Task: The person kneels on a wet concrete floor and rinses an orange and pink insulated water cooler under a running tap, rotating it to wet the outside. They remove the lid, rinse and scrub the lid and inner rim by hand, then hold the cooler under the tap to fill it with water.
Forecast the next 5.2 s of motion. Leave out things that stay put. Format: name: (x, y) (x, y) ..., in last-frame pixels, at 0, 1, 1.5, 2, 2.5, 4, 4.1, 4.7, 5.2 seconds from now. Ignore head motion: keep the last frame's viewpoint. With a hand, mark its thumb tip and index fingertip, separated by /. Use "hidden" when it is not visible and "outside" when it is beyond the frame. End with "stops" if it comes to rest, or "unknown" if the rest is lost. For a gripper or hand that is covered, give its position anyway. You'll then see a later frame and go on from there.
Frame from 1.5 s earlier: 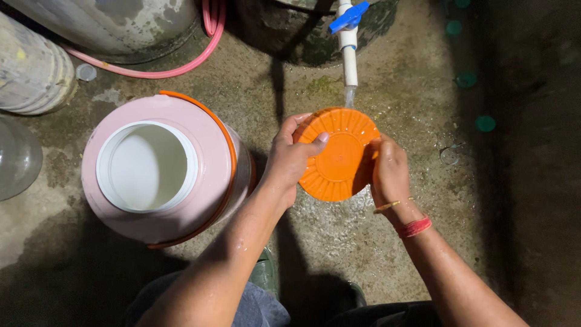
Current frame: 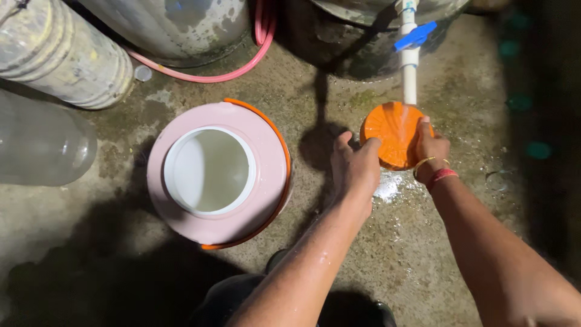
orange cooler lid with white lining: (395, 135) (385, 167) (386, 125) (372, 145) (409, 121) (380, 165) (384, 154) (405, 128) (492, 168)
left hand: (375, 139)/(348, 134) (398, 141)/(402, 155) (428, 158)/(413, 159) (425, 152)/(404, 147) (414, 143)/(389, 147) (382, 147)/(368, 153) (400, 148)/(371, 150) (441, 141)/(387, 125) (433, 155)/(397, 139)
right hand: (424, 114)/(416, 135) (409, 151)/(394, 150) (414, 123)/(395, 123) (391, 133)/(391, 129) (409, 136)/(418, 123) (387, 195)/(392, 153) (394, 181)/(396, 151) (426, 152)/(424, 131) (479, 186)/(488, 169)

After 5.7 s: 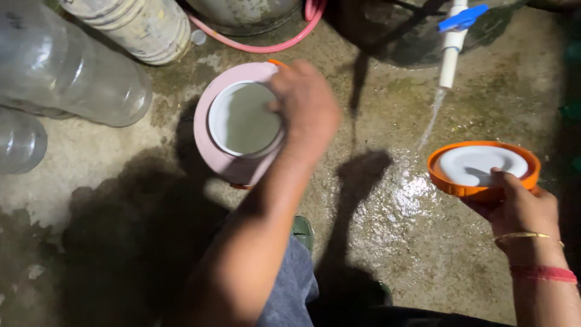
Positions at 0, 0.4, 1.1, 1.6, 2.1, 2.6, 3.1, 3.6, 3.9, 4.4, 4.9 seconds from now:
orange cooler lid with white lining: (484, 169) (487, 164) (443, 156) (425, 144) (418, 143) (411, 143) (416, 160) (415, 145) (424, 132) (457, 130) (404, 131)
pink and orange water cooler: (251, 124) (275, 122) (327, 110) (301, 83) (297, 78) stops
left hand: (324, 96)/(306, 79) (322, 119)/(306, 103) (359, 154)/(359, 152) (330, 126)/(314, 101) (365, 116)/(354, 85) (381, 120)/(377, 105) (388, 145)/(382, 123) (402, 183)/(403, 183) (403, 195)/(405, 192) (390, 190)/(391, 191) (378, 184)/(378, 186)
right hand: (498, 169)/(501, 160) (499, 166)/(502, 160) (458, 161)/(452, 159) (442, 157)/(440, 152) (442, 150)/(435, 132) (436, 143)/(431, 122) (436, 143)/(446, 139) (425, 146)/(421, 148) (427, 132)/(426, 131) (456, 143)/(448, 133) (427, 139)/(416, 137)

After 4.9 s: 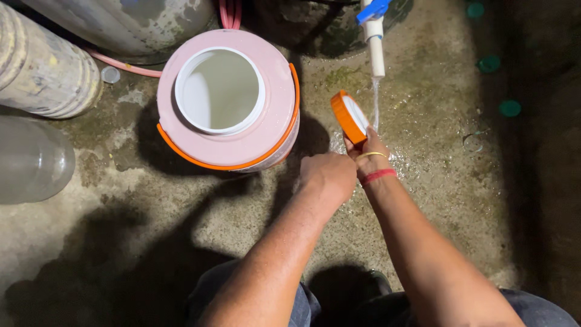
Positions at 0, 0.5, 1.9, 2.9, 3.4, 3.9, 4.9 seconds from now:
orange cooler lid with white lining: (350, 117) (347, 128) (368, 143) (345, 178) (340, 176) (343, 183) (376, 215)
pink and orange water cooler: (229, 100) (229, 100) (229, 100) (229, 100) (229, 100) (229, 100) (244, 126)
blue tap handle: (373, 10) (373, 10) (373, 10) (373, 10) (381, 5) outside (375, 3)
left hand: (341, 177)/(342, 178) (339, 176)/(338, 171) (332, 169)/(331, 154) (368, 176)/(370, 173) (382, 183)/(382, 174) (393, 203)/(394, 190) (435, 271)/(444, 245)
right hand: (373, 120)/(363, 120) (372, 127)/(369, 126) (390, 146)/(379, 145) (376, 91)/(369, 102) (395, 33)/(385, 3) (388, 13)/(400, 7) (314, 147)/(316, 141)

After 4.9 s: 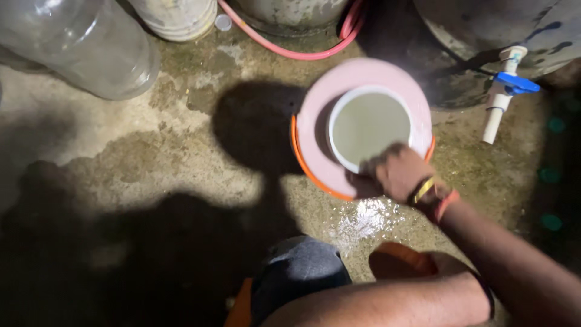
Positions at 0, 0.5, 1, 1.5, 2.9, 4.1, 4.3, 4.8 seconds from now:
orange cooler lid with white lining: (404, 262) outside (477, 295) (479, 216) (501, 209) (463, 179) (479, 178) (506, 171)
pink and orange water cooler: (364, 130) (431, 219) (471, 218) (471, 218) (418, 216) (413, 220) stops
left hand: outside/(459, 318) outside (477, 283)/(477, 272) (474, 181)/(448, 177) (380, 170)/(388, 144) (457, 115)/(458, 85) (449, 139)/(446, 119) (434, 138)/(436, 141)
right hand: (374, 174)/(376, 170) (421, 270)/(414, 249) (456, 262)/(465, 234) (511, 223)/(491, 205) (521, 226)/(510, 219) (470, 199)/(478, 182) (487, 198)/(493, 181) (498, 202)/(506, 188)

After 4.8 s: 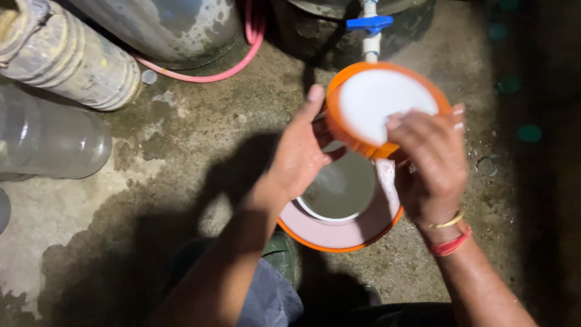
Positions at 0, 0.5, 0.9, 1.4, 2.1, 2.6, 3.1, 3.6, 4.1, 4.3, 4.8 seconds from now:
orange cooler lid with white lining: (388, 109) (273, 85) (282, 79) (334, 133) (368, 247) (337, 233) (345, 239) (349, 232) (348, 224) (352, 228) (316, 209)
pink and orange water cooler: (340, 189) (357, 177) (380, 195) (360, 221) (388, 219) (398, 213) (399, 210) (402, 208) (393, 215) (378, 217) (366, 213)
blue tap handle: (369, 23) (369, 23) (369, 23) (369, 23) (369, 23) (369, 23) (390, 22) (378, 21) (374, 24) stops
left hand: (316, 106)/(336, 105) (262, 88)/(244, 86) (280, 80)/(257, 72) (328, 133)/(326, 111) (392, 200)/(398, 159) (400, 211)/(404, 168) (409, 215)/(413, 173) (414, 207)/(416, 164) (391, 190)/(397, 153) (368, 199)/(384, 154) (314, 206)/(331, 143)
right hand: (399, 141)/(390, 126) (331, 228)/(340, 195) (380, 215)/(370, 188) (384, 176)/(388, 163) (421, 148)/(427, 154) (404, 44)/(445, 43) (388, 8)/(424, 19) (398, 31)/(411, 31) (433, 207)/(466, 157) (401, 193)/(416, 150) (385, 186)/(401, 148)

